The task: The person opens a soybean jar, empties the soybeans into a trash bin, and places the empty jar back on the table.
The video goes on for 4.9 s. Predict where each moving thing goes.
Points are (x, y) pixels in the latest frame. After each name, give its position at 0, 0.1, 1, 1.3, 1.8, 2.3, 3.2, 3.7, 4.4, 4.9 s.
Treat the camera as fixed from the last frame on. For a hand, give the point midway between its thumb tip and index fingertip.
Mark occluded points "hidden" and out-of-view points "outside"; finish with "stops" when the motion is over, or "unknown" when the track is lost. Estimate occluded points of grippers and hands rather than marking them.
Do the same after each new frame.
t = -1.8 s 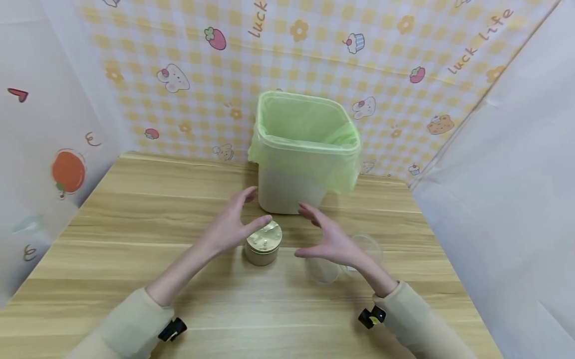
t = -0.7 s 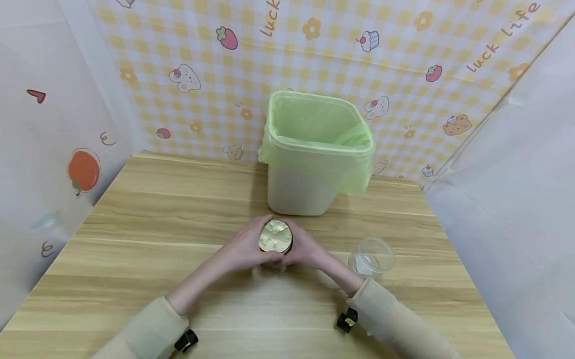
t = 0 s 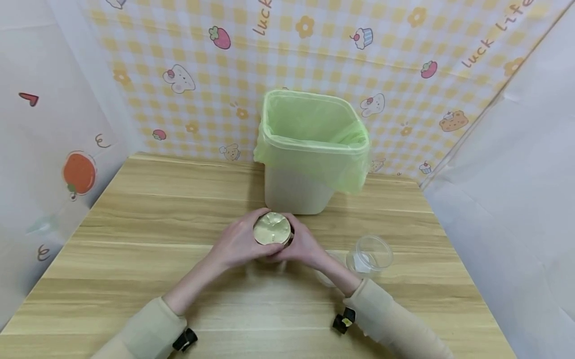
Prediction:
gold metal jar lid: (271, 228) (273, 227) (284, 218) (289, 221) (289, 244) (288, 238) (290, 224) (294, 236) (291, 262) (290, 252)
clear plastic jar: (273, 245) (275, 244) (285, 236) (290, 239) (289, 264) (289, 258) (291, 241) (294, 255) (289, 285) (290, 273)
left hand: (272, 229) (273, 227) (283, 219) (284, 220) (290, 246) (290, 240) (289, 225) (291, 234) (289, 267) (290, 256)
right hand: (267, 239) (268, 236) (280, 227) (284, 229) (283, 251) (282, 245) (287, 231) (288, 246) (287, 270) (286, 258)

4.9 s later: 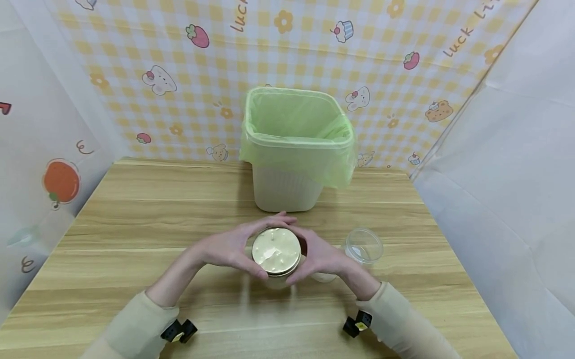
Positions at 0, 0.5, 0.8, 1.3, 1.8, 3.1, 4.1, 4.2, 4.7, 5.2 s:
gold metal jar lid: (276, 250) (277, 234) (277, 225) (279, 220) (278, 238) (276, 235) (260, 234) (260, 234) (260, 241) (259, 246)
clear plastic jar: (278, 272) (279, 253) (279, 243) (278, 237) (277, 262) (280, 254) (308, 233) (312, 232) (327, 225) (344, 216)
soybeans: hidden hidden hidden hidden hidden hidden (308, 230) (312, 228) (327, 222) (344, 213)
left hand: (277, 254) (278, 236) (277, 226) (275, 221) (277, 240) (278, 238) (262, 234) (261, 235) (260, 241) (257, 246)
right hand: (274, 257) (274, 242) (275, 233) (275, 229) (272, 250) (275, 244) (306, 234) (309, 233) (324, 226) (342, 217)

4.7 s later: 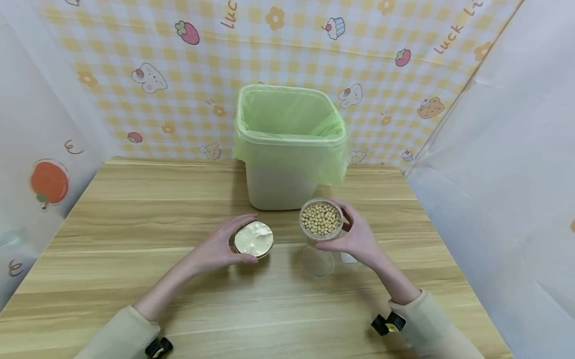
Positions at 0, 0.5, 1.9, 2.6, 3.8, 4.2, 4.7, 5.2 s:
gold metal jar lid: (253, 239) (253, 245) (252, 253) stops
clear plastic jar: (321, 222) (338, 213) (377, 131) (371, 102) (335, 68) (321, 69) (310, 76) (305, 82)
soybeans: (321, 219) (338, 210) (375, 134) (369, 106) (334, 72) (322, 75) (309, 81) (300, 88)
left hand: (254, 239) (251, 244) (247, 255) (233, 192) (238, 127) stops
right hand: (318, 224) (335, 214) (374, 125) (367, 95) (328, 58) (313, 64) (302, 73) (296, 83)

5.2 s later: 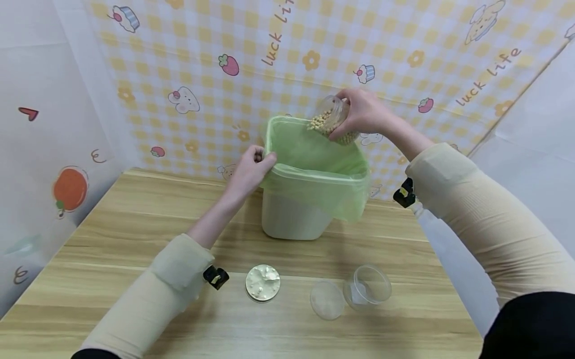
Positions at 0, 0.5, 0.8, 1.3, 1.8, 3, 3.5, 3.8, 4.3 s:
right hand: (328, 118) (329, 120) (330, 119) (335, 118) (337, 118) stops

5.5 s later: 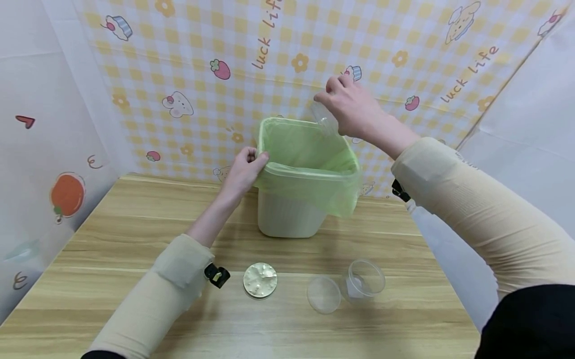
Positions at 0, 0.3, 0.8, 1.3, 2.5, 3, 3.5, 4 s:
clear plastic jar: (328, 116) (326, 116) hidden hidden (366, 124) (376, 163) (350, 209) (319, 248)
right hand: (328, 108) (323, 102) (321, 107) (320, 111) (360, 122) (370, 160) (345, 208) (314, 249)

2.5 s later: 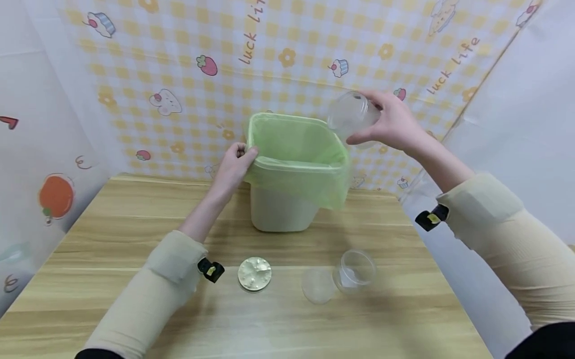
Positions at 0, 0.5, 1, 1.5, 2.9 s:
clear plastic jar: (352, 117) (363, 155) (338, 200) (310, 240) (282, 290)
left hand: (250, 151) (250, 149) (249, 146) (240, 150) (226, 196)
right hand: (346, 116) (356, 152) (334, 199) (306, 242) (280, 289)

